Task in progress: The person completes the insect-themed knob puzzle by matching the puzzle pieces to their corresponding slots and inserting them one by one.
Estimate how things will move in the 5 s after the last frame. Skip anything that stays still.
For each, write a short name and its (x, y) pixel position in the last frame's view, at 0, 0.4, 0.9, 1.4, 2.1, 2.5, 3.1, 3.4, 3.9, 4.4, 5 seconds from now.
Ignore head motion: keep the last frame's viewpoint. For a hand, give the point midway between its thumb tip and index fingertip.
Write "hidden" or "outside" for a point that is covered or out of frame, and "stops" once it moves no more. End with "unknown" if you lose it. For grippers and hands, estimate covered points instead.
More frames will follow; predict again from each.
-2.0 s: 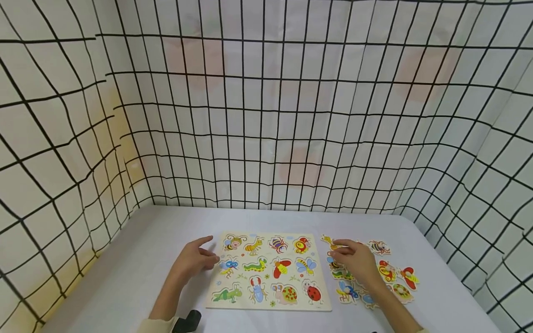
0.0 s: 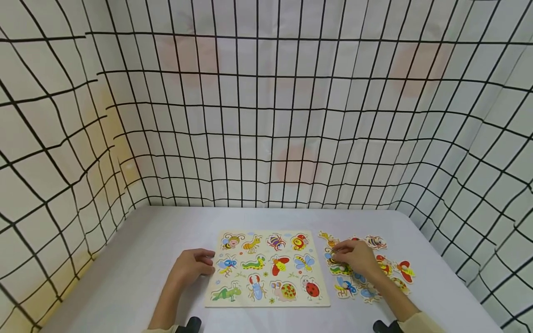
blue-winged bee puzzle piece: (333, 254) (333, 254) (333, 255) (333, 254) (333, 254) (332, 253) (317, 249) (306, 247) (285, 243) (267, 240) (245, 241)
right hand: (336, 253) (336, 255) (336, 254) (336, 256) (336, 255) (336, 253) (322, 248) (311, 246) (290, 243) (272, 239) (249, 240)

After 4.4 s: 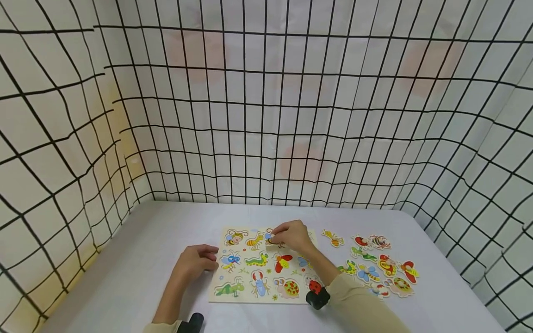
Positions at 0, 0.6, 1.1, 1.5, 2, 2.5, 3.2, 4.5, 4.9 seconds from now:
blue-winged bee puzzle piece: (271, 238) (248, 238) (236, 239) stops
right hand: (276, 237) (252, 236) (240, 239) (238, 237) (237, 236) (237, 237) (238, 235) (282, 226) (300, 224)

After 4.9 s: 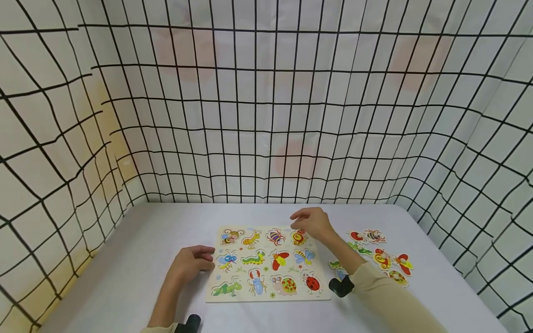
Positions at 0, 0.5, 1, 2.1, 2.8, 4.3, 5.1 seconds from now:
yellow-orange ant puzzle piece: (330, 235) (330, 235) (330, 235) (329, 234) (330, 234) (310, 237) (286, 239)
right hand: (296, 222) (318, 220) (328, 225) (331, 233) (331, 234) (311, 234) (288, 237)

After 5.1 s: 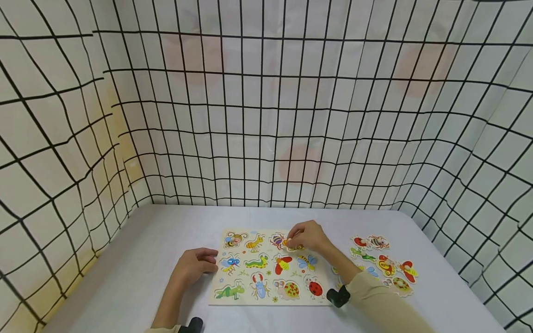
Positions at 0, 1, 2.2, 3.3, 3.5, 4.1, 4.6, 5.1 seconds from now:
yellow-orange ant puzzle piece: (289, 242) (255, 243) stops
right hand: (291, 241) (261, 239) (256, 242) stops

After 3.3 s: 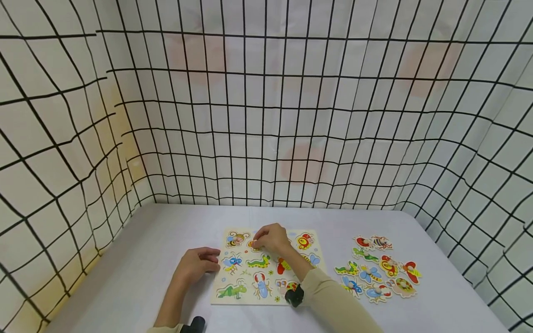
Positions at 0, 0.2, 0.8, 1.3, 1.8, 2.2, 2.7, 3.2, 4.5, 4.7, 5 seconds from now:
right hand: (258, 242) (258, 242) (259, 242) (259, 243) (259, 244) (260, 243) (270, 238) (284, 234) (349, 226) (358, 226) (372, 226)

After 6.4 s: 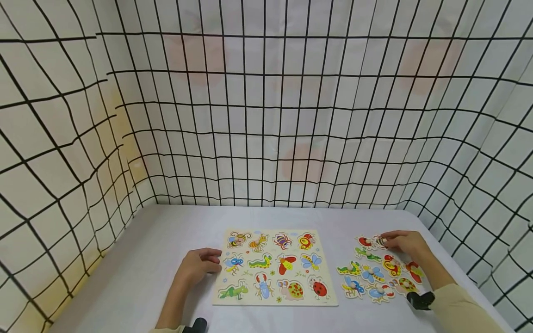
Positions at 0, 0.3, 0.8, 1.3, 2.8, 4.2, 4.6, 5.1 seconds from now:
striped spider puzzle piece: (383, 241) (383, 242) (383, 242) (383, 241) (362, 239) (312, 242) (302, 242) (293, 240)
right hand: (386, 239) (387, 239) (386, 239) (386, 239) (366, 237) (316, 240) (305, 241) (295, 239)

